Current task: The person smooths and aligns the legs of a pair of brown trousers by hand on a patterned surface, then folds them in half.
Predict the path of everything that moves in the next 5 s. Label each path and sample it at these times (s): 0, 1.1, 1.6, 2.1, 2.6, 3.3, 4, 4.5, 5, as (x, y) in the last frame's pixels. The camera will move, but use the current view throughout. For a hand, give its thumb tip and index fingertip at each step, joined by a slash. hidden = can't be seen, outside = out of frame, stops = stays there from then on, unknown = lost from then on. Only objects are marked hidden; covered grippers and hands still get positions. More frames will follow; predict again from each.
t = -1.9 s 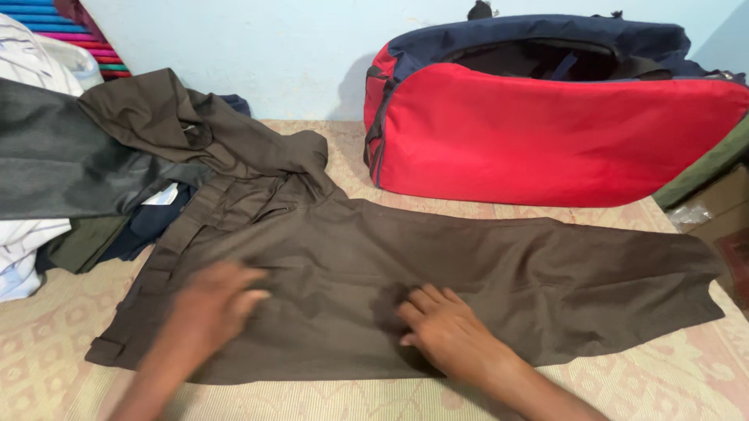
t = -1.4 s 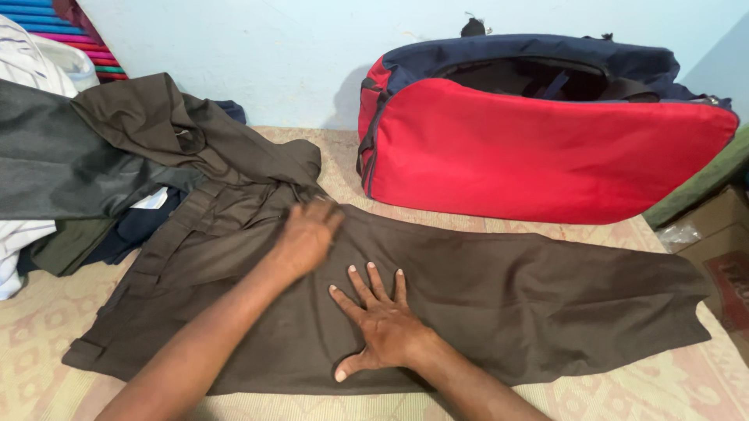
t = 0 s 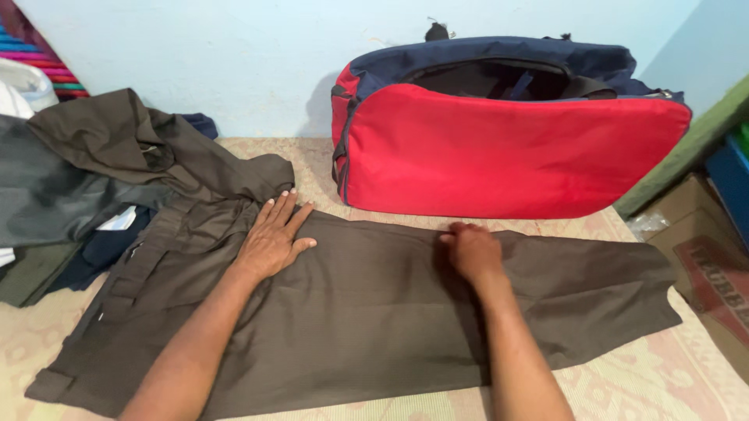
left hand: (315, 241)/(310, 202) (323, 240)/(315, 207) (269, 240)/(268, 219) (140, 246)/(135, 243) (159, 245)/(142, 246) (166, 246)/(158, 241) (150, 247)/(133, 241) (160, 245)/(132, 247) (162, 253)/(128, 249)
right hand: (442, 236)/(449, 225) (368, 282)/(380, 230) (372, 278)/(382, 228) (372, 280)/(383, 230) (372, 280)/(383, 229) (372, 281)/(383, 230) (370, 283)/(383, 231) (337, 335)/(337, 266) (277, 279)/(297, 220)

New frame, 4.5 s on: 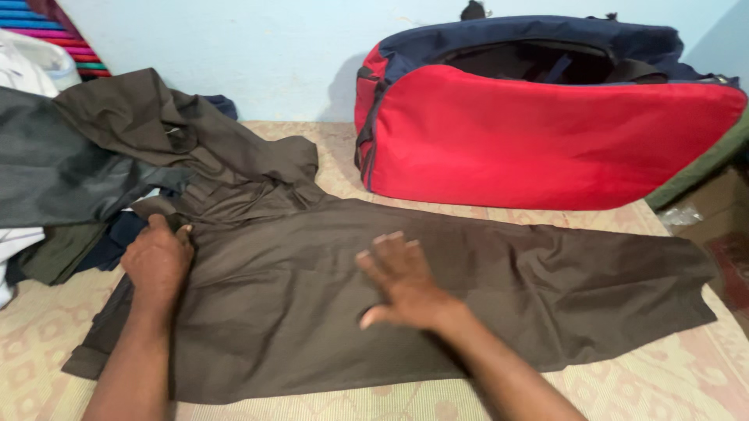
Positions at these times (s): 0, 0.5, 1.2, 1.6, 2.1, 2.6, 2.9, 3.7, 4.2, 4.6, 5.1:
brown trousers: (316, 275) (316, 268) (311, 267) (315, 272) (295, 288) (312, 291) (309, 286) (301, 280) (300, 274) stops
right hand: (365, 323)/(364, 255) (306, 266)/(323, 208) (302, 268)/(320, 211) (325, 413)/(302, 339) (270, 387)/(250, 355) (414, 335)/(408, 289) (626, 246)/(641, 239) (628, 267)/(643, 262) (640, 283)/(659, 283) (626, 239)/(633, 248) (617, 228)/(628, 233)

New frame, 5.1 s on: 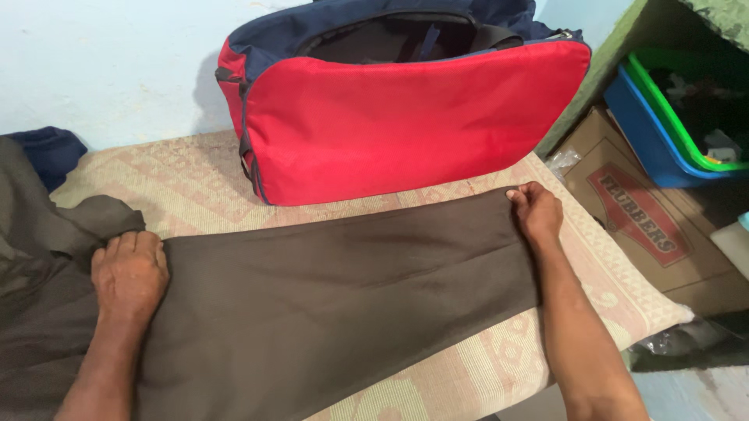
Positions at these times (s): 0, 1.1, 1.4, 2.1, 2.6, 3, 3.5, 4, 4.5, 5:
brown trousers: (181, 327) (175, 346) (165, 349) (164, 338) (164, 336) (161, 336) (191, 335) (194, 330) (204, 327) (193, 320)
left hand: (158, 247)/(153, 246) (461, 309)/(456, 264) (297, 290)/(279, 245) (286, 289)/(267, 248) (287, 287)/(269, 246) (289, 292)/(271, 249) (263, 283)/(241, 243) (138, 263)/(156, 243) (174, 234)/(177, 230) (190, 337)/(162, 292)
right hand: (511, 194)/(521, 196) (536, 237)/(539, 234) (536, 219)/(534, 226) (520, 224)/(527, 226) (449, 250)/(451, 222) (446, 266)/(435, 215) (457, 241)/(449, 199) (492, 203)/(534, 199) (510, 200)/(542, 218) (525, 216)/(554, 224)

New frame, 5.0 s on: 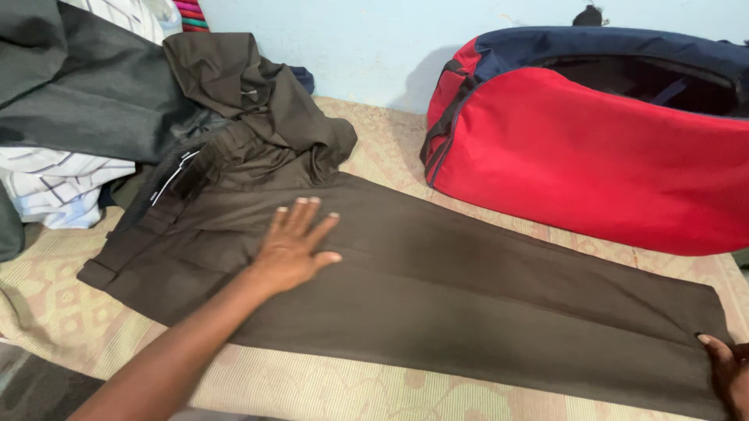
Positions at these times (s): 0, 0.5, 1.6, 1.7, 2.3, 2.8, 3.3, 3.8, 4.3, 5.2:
brown trousers: (334, 246) (326, 249) (332, 251) (329, 250) (316, 251) (316, 250) (318, 248) (317, 249) (320, 254) (329, 258)
left hand: (337, 254)/(332, 212) (354, 345)/(364, 276) (388, 228)/(376, 191) (390, 225)/(376, 189) (386, 230)/(374, 195) (386, 227)/(374, 193) (388, 227)/(375, 194) (388, 229)/(377, 195) (387, 231)/(378, 198) (385, 275)/(372, 233)
right hand: (687, 318)/(723, 344) (496, 338)/(515, 281) (368, 375)/(374, 292) (365, 376)/(372, 292) (453, 309)/(468, 249) (405, 283)/(426, 229) (532, 289)/(546, 245) (700, 326)/(721, 334) (730, 352)/(723, 355) (748, 375)/(736, 366)

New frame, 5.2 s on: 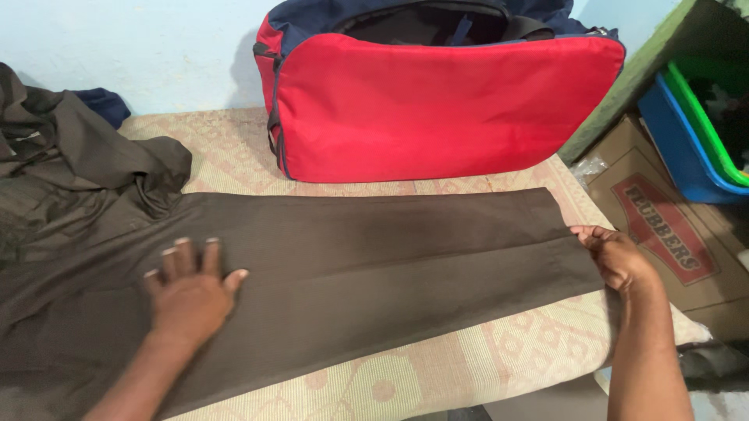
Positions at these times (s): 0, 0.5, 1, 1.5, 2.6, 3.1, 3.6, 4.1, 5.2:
brown trousers: (190, 283) (189, 284) (196, 280) (199, 277) (204, 268) (186, 270) (177, 267) (186, 267) (183, 263)
left hand: (254, 276)/(227, 239) (439, 305)/(443, 262) (490, 300)/(510, 268) (551, 296)/(559, 261) (259, 248)/(236, 214) (208, 262)/(196, 223) (155, 202)/(160, 187) (192, 184)/(193, 179) (6, 240)/outside
right hand: (581, 237)/(573, 234) (575, 246)/(568, 241) (575, 240)/(569, 241) (575, 234)/(569, 240) (452, 226)/(472, 196) (236, 338)/(222, 254) outside/(103, 373) outside/(93, 406) (208, 360)/(178, 268)

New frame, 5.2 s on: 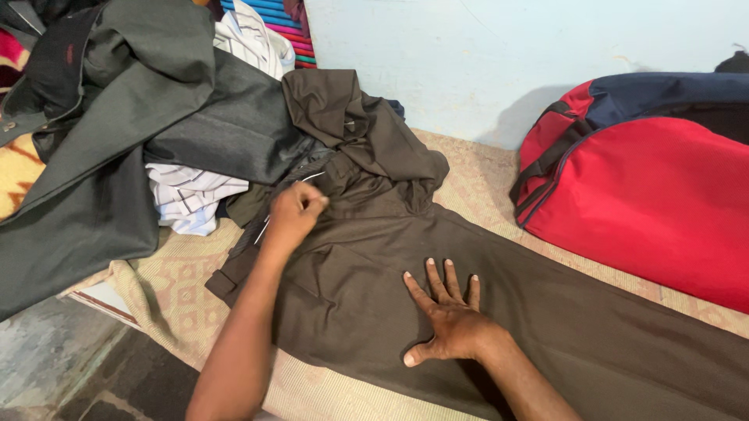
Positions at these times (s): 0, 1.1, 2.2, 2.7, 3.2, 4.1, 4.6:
left hand: (321, 201)/(313, 199) (295, 199)/(288, 187) (449, 243)/(456, 215) (446, 244)/(447, 219) (453, 243)/(450, 212) stops
right hand: (408, 372)/(409, 277) (363, 373)/(374, 287) (354, 384)/(372, 303) (472, 308)/(505, 252) (482, 306)/(517, 254) outside outside

